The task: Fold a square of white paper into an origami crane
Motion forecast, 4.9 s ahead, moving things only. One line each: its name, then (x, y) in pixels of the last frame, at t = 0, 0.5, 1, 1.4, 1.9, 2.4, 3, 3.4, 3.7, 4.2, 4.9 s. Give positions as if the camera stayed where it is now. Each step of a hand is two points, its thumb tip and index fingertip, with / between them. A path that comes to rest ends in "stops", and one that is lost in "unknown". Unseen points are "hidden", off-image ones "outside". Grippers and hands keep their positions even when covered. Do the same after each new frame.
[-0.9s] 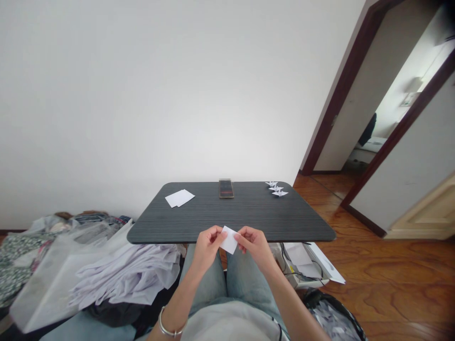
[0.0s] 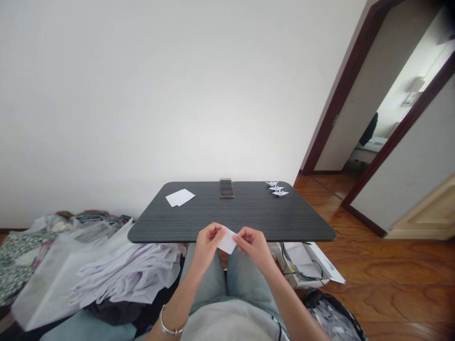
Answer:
left hand: (225, 227)/(228, 234) (228, 231)/(229, 236) (230, 233)/(229, 240) (231, 236)/(226, 242) (228, 233)/(223, 239) (228, 233)/(228, 230) (231, 235)/(231, 233) (228, 233)/(228, 228) (226, 232)/(225, 226) (228, 233)/(227, 233) (230, 236)/(232, 234)
right hand: (233, 236)/(237, 243) (238, 230)/(241, 239) (236, 233)/(237, 240) (238, 230)/(240, 236) (236, 233)/(239, 240) (238, 232)/(238, 229) (236, 233)/(236, 235) (241, 229)/(239, 227) (238, 231)/(240, 227) (237, 232)/(236, 230) (237, 233)/(238, 234)

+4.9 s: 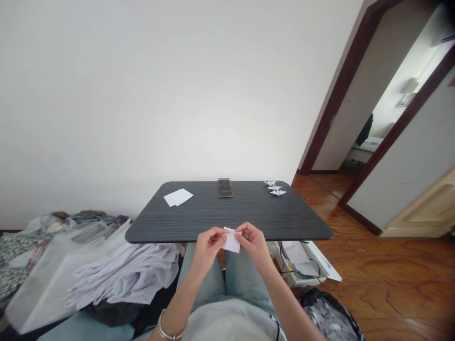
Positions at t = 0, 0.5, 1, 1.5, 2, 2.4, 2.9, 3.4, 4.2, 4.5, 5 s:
right hand: (235, 233)/(236, 234) (241, 231)/(238, 234) (236, 230)/(238, 242) (236, 231)/(238, 243) (237, 231)/(237, 244) (239, 228)/(237, 243) (237, 230)/(237, 243) (236, 231)/(238, 243) (235, 233)/(236, 245) (240, 229)/(240, 241) (236, 233)/(237, 241)

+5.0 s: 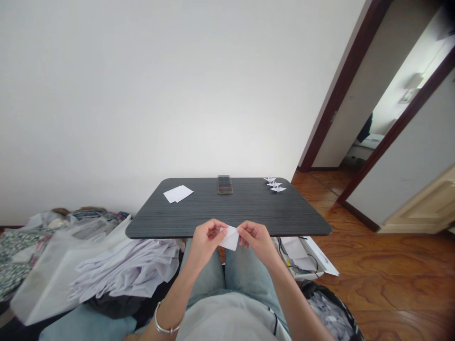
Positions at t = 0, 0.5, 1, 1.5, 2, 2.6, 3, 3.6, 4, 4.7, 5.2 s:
left hand: (229, 231)/(228, 230) (230, 231)/(228, 230) (231, 232)/(228, 230) (232, 232)/(229, 231) (233, 234)/(230, 231) (231, 232)/(227, 230) (232, 233)/(227, 230) (223, 231)/(219, 226) (222, 227)/(221, 222) (228, 233)/(225, 224) (227, 230)/(224, 219)

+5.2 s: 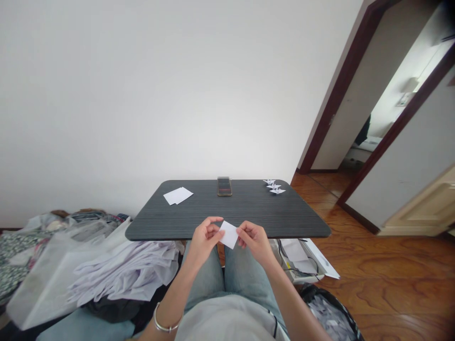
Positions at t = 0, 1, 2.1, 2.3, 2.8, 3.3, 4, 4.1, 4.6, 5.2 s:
folded white paper square: (229, 235) (228, 230) (227, 227) stops
left hand: (226, 232)/(224, 221) (229, 245)/(230, 233) (227, 233)/(224, 234) (227, 232)/(223, 235) (223, 227)/(222, 232) (222, 225)/(220, 232) (224, 225)/(221, 233) (224, 226)/(221, 232) (224, 225)/(222, 232) (228, 229)/(223, 233)

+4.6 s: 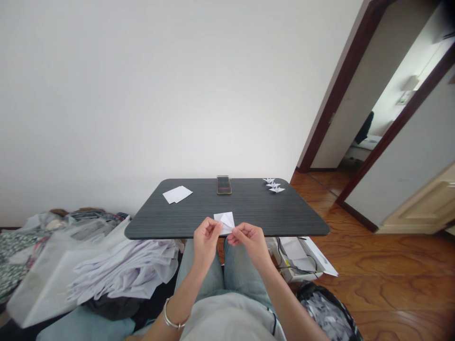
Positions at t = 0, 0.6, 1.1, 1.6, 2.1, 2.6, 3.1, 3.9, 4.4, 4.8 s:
left hand: (223, 224)/(221, 231) (227, 227)/(222, 232) (228, 229)/(223, 232) (230, 230)/(224, 233) (230, 232)/(225, 234) (230, 230)/(224, 233) (230, 228)/(224, 232) (231, 231)/(226, 230) (230, 230)/(225, 231) (229, 227)/(224, 229)
right hand: (232, 229)/(231, 236) (234, 226)/(232, 235) (234, 231)/(235, 236) (235, 228)/(235, 233) (233, 230)/(234, 234) (233, 228)/(233, 233) (233, 228)/(235, 229) (233, 228)/(236, 223) stops

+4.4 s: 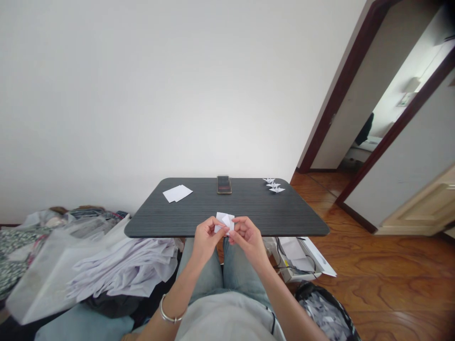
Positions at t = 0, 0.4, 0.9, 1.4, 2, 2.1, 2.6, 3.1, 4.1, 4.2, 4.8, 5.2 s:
left hand: (230, 229)/(224, 230) (228, 226)/(223, 228) (227, 225)/(222, 226) (227, 226)/(223, 226) (226, 227)/(225, 229) (225, 228)/(225, 230) (226, 228)/(222, 231) (223, 224)/(218, 230) (221, 223)/(216, 230) (221, 223)/(216, 230) (225, 226)/(221, 227) (225, 225)/(220, 227)
right hand: (231, 230)/(233, 223) (231, 230)/(233, 224) (232, 227)/(231, 230) (231, 230)/(232, 233) (234, 229)/(234, 230) (235, 228)/(235, 229) (233, 231)/(232, 229) stops

